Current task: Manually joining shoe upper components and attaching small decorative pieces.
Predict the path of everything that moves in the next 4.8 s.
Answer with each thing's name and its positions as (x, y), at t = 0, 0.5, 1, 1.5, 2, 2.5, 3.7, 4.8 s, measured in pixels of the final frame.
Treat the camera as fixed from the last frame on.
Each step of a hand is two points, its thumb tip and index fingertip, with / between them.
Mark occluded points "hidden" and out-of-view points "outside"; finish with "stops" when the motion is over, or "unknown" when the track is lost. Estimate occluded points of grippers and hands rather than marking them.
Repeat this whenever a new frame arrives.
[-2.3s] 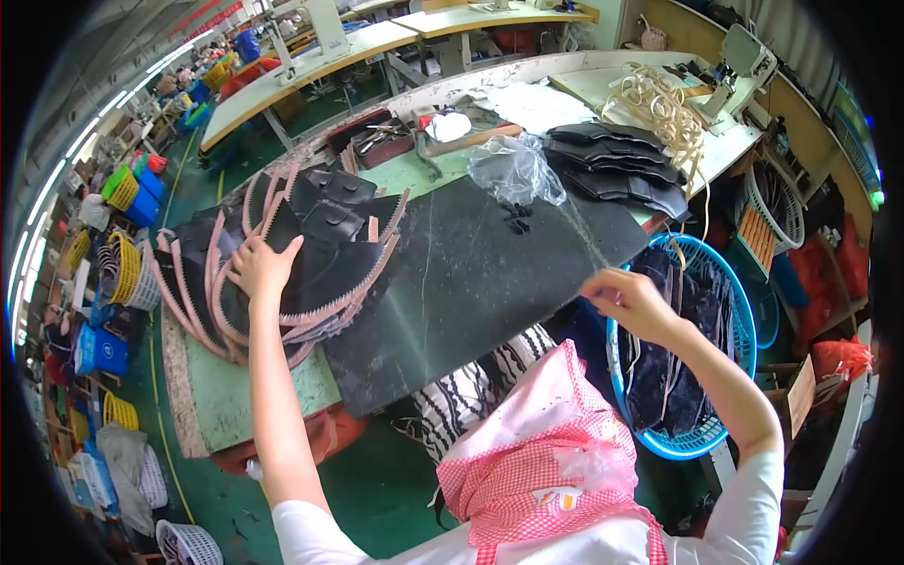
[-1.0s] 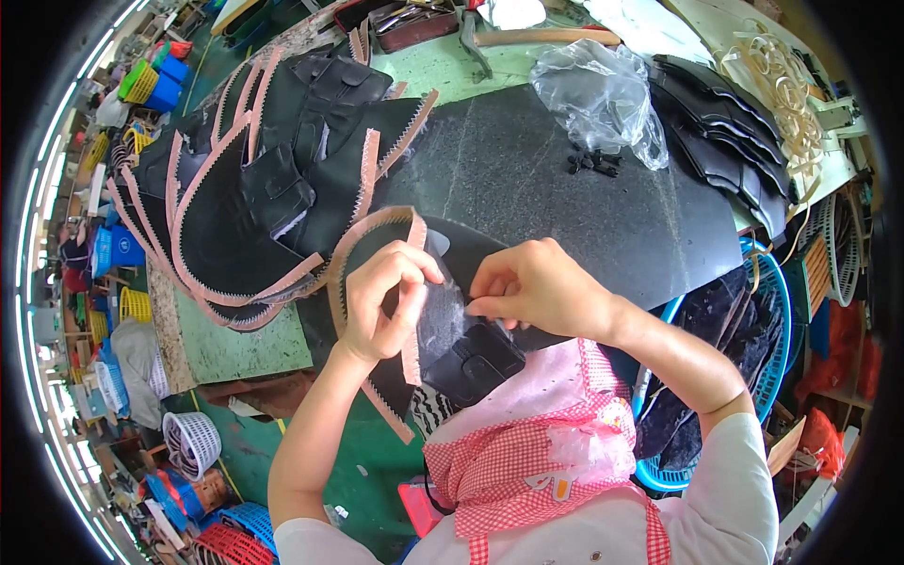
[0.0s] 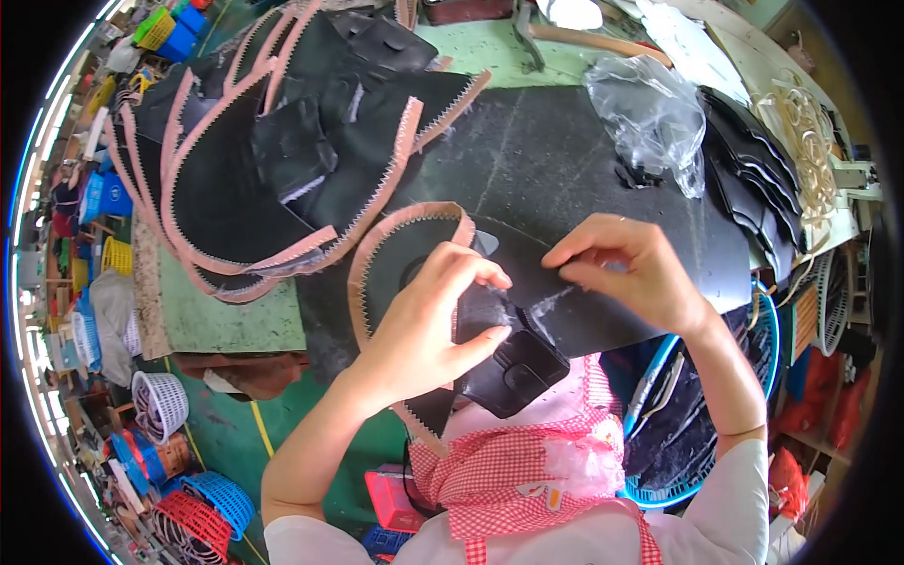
black shoe vamp with pink trim: (452, 311) (465, 305) (462, 306) (462, 307) (459, 307) (459, 308) (490, 282) (490, 283)
black leather shoe heel panel: hidden hidden hidden hidden hidden hidden (749, 162) (659, 297)
small black zipper slider: (568, 263) (536, 287) (537, 296) (533, 288) (527, 300) (530, 311) (525, 278) (554, 293)
left hand: (493, 332)/(495, 287) (506, 324)/(500, 277) (511, 322)/(503, 274) (510, 307)/(510, 292) (508, 306)/(505, 288) (507, 298)/(507, 286) (513, 280)/(512, 267) (528, 307)/(527, 282)
right hand: (568, 272)/(553, 259) (542, 303)/(530, 279) (544, 320)/(538, 291) (546, 299)/(540, 277) (538, 312)/(531, 289) (543, 328)/(536, 300) (755, 159)/(748, 131) (633, 300)/(631, 275)

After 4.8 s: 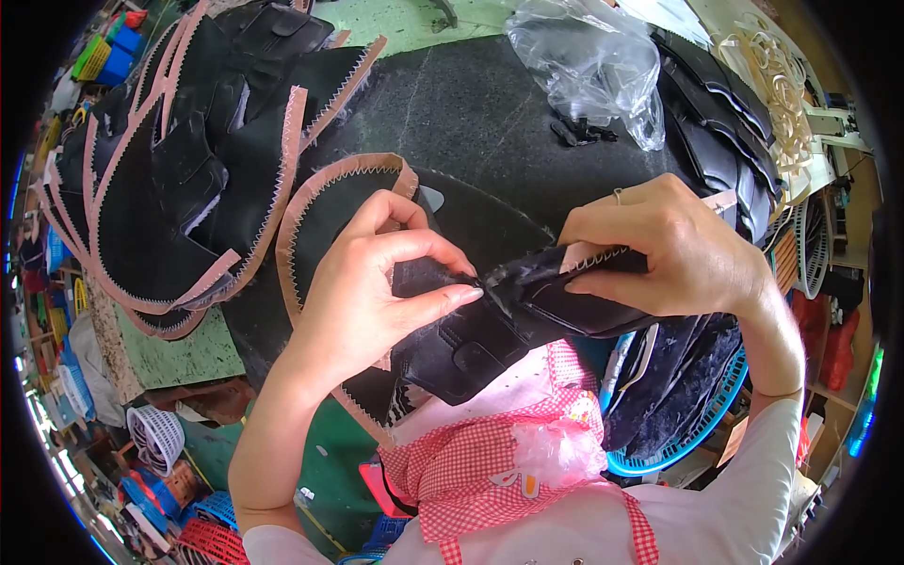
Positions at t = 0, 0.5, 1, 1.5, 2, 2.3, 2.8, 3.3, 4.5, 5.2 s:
black shoe vamp with pink trim: (410, 282) (411, 281) (410, 281) (412, 278) (414, 277) (414, 277) (401, 277) (399, 271) (385, 421) (421, 421)
black leather shoe heel panel: (614, 280) (606, 277) (607, 275) (609, 277) (612, 281) (616, 266) (626, 248) (613, 279) (545, 403) (560, 395)
left hand: (459, 304)/(453, 275) (464, 304)/(454, 273) (472, 296)/(453, 265) (465, 293)/(451, 268) (463, 284)/(458, 263) (463, 278)/(454, 261) (457, 260)/(450, 250) (456, 255)/(444, 247) (437, 457)/(427, 442) (174, 191)/(173, 136)
right hand: (582, 286)/(576, 256) (569, 286)/(563, 259) (544, 280)/(551, 260) (544, 283)/(557, 258) (547, 288)/(560, 264) (550, 288)/(532, 236) (502, 292)/(494, 275) (534, 367)/(526, 360) (526, 396)/(524, 372) (568, 165)/(561, 138)

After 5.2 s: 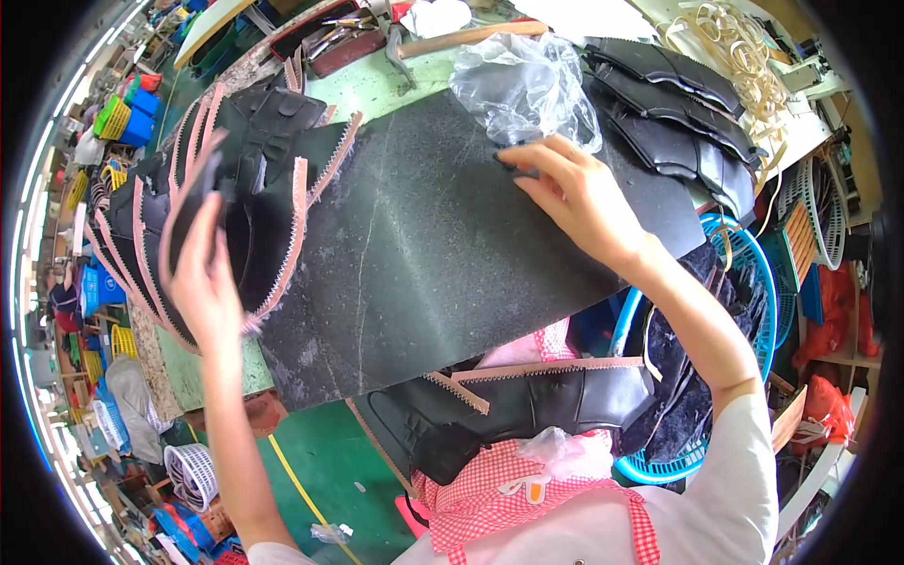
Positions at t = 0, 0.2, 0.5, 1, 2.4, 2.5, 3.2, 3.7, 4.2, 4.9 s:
black shoe vamp with pink trim: (219, 233) (391, 284) (406, 293) stops
small black zipper slider: (508, 160) (512, 163) hidden hidden (444, 272) (443, 272) (450, 287) (450, 291) (450, 295) (446, 303)
left hand: (217, 233)/(214, 193) (398, 379)/(448, 350) (412, 306)/(420, 233) (358, 278)/(364, 292) (432, 306)/(416, 268) (432, 306)/(416, 268) (434, 307)/(417, 267) (432, 311)/(415, 290) (424, 301)/(434, 278) (424, 310)/(420, 292)
right hand: (523, 184)/(513, 163) (518, 179)/(514, 159) (473, 259)/(490, 244) (459, 285)/(459, 276) (453, 270)/(446, 269) (452, 271)/(445, 269) (455, 278)/(452, 273) (406, 230)/(412, 218) (571, 330)/(568, 327) (567, 259)/(566, 248)

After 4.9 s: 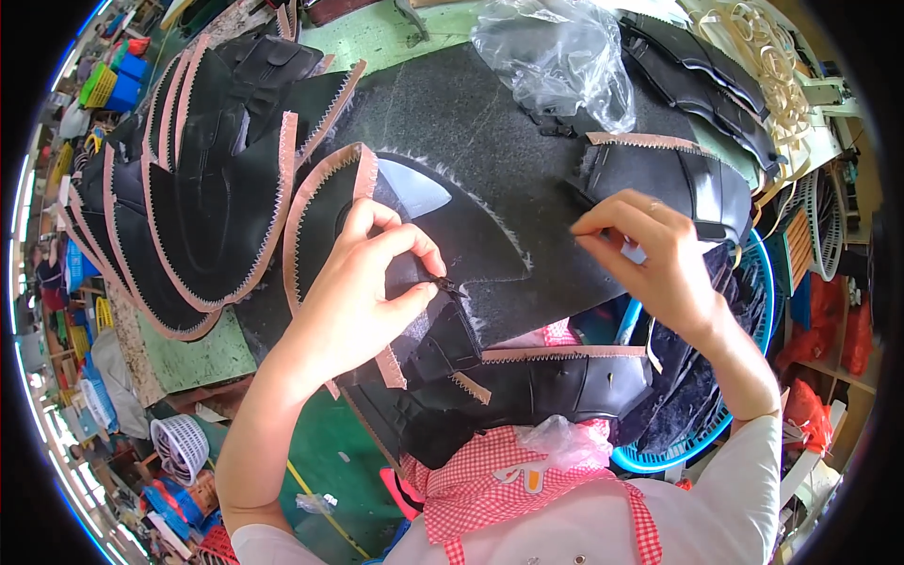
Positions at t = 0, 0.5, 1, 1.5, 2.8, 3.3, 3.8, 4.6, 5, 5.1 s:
black shoe vamp with pink trim: (403, 268) (404, 264) (415, 255) (415, 253) (413, 256) (411, 243) (410, 243) (406, 238) (404, 225) (395, 213)
black leather shoe heel panel: (667, 184) (644, 189) (685, 201) (609, 251) (601, 228) (603, 226) (607, 225) (599, 250) (600, 240) (595, 232)
small black zipper slider: (449, 285) (457, 283) (470, 280) (476, 279) hidden (476, 281) (470, 269) (477, 283) (468, 258) (461, 263)
left hand: (424, 292)/(421, 272) (437, 289)/(436, 269) (450, 291)/(453, 267) (453, 293)/(459, 267) (455, 264)/(446, 251) (457, 248)/(451, 237) (452, 248)/(449, 237) (447, 223)/(442, 220) (448, 223)/(437, 210) (437, 208)/(423, 198)
right hand: (587, 245)/(588, 233) (629, 198)/(618, 121) (662, 197)/(681, 136) (539, 293)/(538, 258) (514, 294)/(481, 258) (495, 288)/(489, 276) (484, 274)/(480, 261) (496, 291)/(486, 278) (482, 264)/(487, 247) (478, 298)/(487, 281)

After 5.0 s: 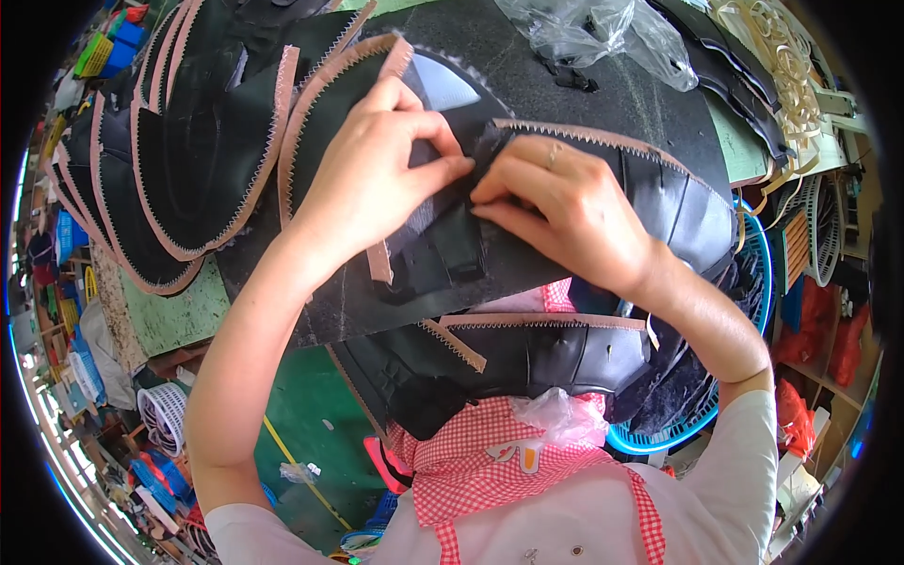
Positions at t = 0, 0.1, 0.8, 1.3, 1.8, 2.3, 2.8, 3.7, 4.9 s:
black shoe vamp with pink trim: (403, 172) (394, 159) (393, 170) (391, 169) (389, 167) (413, 369) (409, 360) stops
black shoe vamp with pink trim: (209, 155) (209, 155) (209, 155) (209, 155) (209, 155) (209, 155) (185, 143) (381, 201) (404, 211)
black leather shoe heel panel: (619, 195) (614, 184) (570, 251) (573, 249) (571, 254) (557, 357) stops
small black zipper slider: (473, 206) (466, 211) (475, 248) (475, 245) (470, 248) hidden hidden hidden hidden
small black zipper slider: hidden hidden hidden hidden hidden hidden (573, 95) hidden (551, 119)
left hand: (452, 171)/(440, 156) (440, 154)/(425, 143) (452, 166)/(431, 157) unknown
right hand: (488, 214)/(496, 194) (483, 251)/(494, 231) (566, 229)/(580, 179) (564, 227)/(580, 181) (556, 235)/(577, 193) (513, 360)/(503, 330) (582, 111)/(580, 83) (492, 224)/(490, 211) (562, 124)/(550, 115)

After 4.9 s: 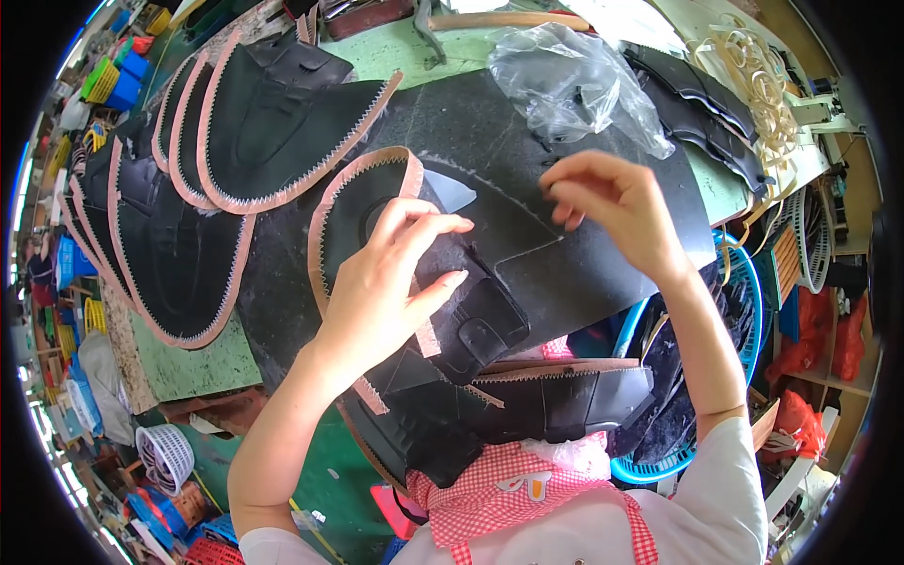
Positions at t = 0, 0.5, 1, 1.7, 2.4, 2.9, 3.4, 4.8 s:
black shoe vamp with pink trim: (424, 282) (415, 278) (407, 280) (405, 279) (410, 277) (413, 276) (416, 273) (441, 256)
small black zipper slider: (547, 191) (488, 254) (475, 242) (475, 251) (490, 243) (493, 240) (489, 246) (491, 258)
left hand: (450, 279)/(459, 233) (463, 271)/(466, 243) (465, 265)/(458, 244) (461, 257)/(454, 242) (471, 250)/(468, 232) (475, 247)/(466, 231) (477, 241)/(465, 232) (475, 249)/(464, 239)
right hand: (556, 195)/(546, 187) (501, 266)/(500, 250) (480, 241)/(488, 223) (488, 265)/(476, 239) (505, 255)/(483, 231) (501, 260)/(490, 225) (504, 263)/(488, 231) (699, 137)/(698, 118)

